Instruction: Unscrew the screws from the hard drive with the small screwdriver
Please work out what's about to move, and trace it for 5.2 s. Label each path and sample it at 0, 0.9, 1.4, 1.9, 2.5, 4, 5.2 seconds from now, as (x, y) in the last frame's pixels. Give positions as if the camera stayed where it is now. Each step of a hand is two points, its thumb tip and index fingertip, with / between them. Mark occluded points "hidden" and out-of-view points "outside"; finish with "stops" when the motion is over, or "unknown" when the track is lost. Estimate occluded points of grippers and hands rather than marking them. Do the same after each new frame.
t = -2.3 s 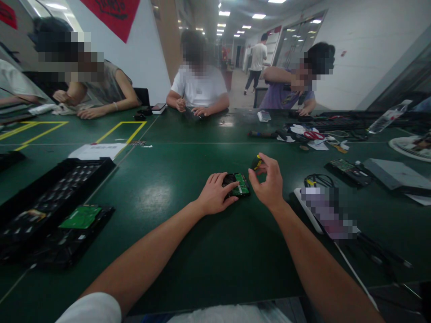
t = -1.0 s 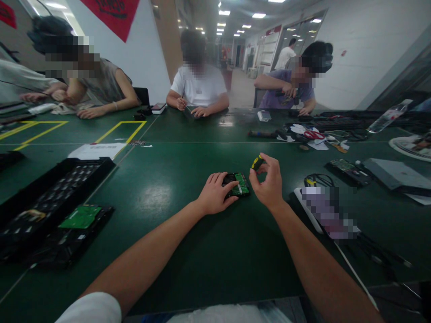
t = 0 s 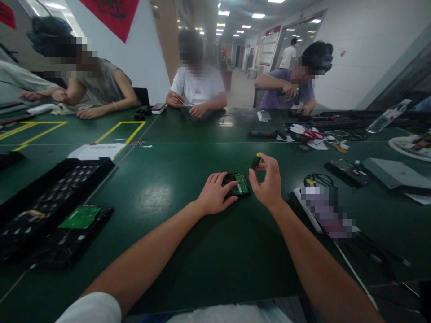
small green and yellow screwdriver: (255, 162) (258, 163) (257, 162) (257, 162) (257, 165) (263, 169) (265, 171)
right hand: (253, 170)/(260, 153) (253, 169)/(261, 155) (254, 169)/(261, 155) (256, 169)/(260, 154) (258, 168)/(257, 154) (265, 168)/(266, 163) (272, 165)/(267, 165)

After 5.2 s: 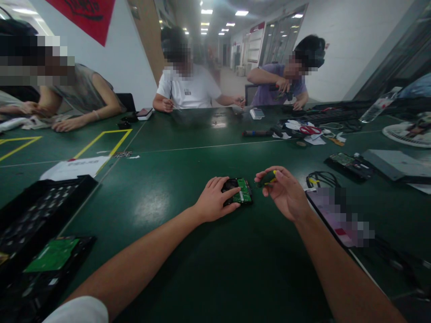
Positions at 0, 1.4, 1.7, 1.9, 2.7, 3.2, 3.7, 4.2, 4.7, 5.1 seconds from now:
small green and yellow screwdriver: (267, 179) (264, 177) (257, 172) (254, 172) (261, 176) (263, 177) (263, 176) (263, 174) (263, 174) (260, 177)
right hand: (274, 171)/(268, 172) (272, 167)/(260, 169) (261, 163)/(251, 165) (258, 161)/(251, 165) (269, 166)/(257, 165) (269, 168)/(259, 169) (271, 166)/(259, 167) (273, 165)/(259, 166) (273, 166)/(259, 168) (266, 170)/(258, 170)

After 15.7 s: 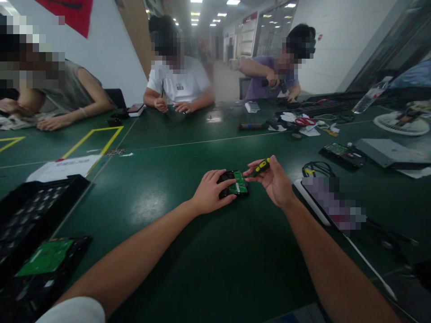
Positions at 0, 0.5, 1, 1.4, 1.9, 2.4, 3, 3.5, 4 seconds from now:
right hand: (277, 154)/(251, 165) (266, 159)/(253, 167) (270, 156)/(253, 161) (264, 160)/(257, 163) (264, 159)/(254, 162) (265, 159)/(257, 154) (267, 157)/(258, 158) (270, 156)/(258, 159) (272, 155)/(257, 159)

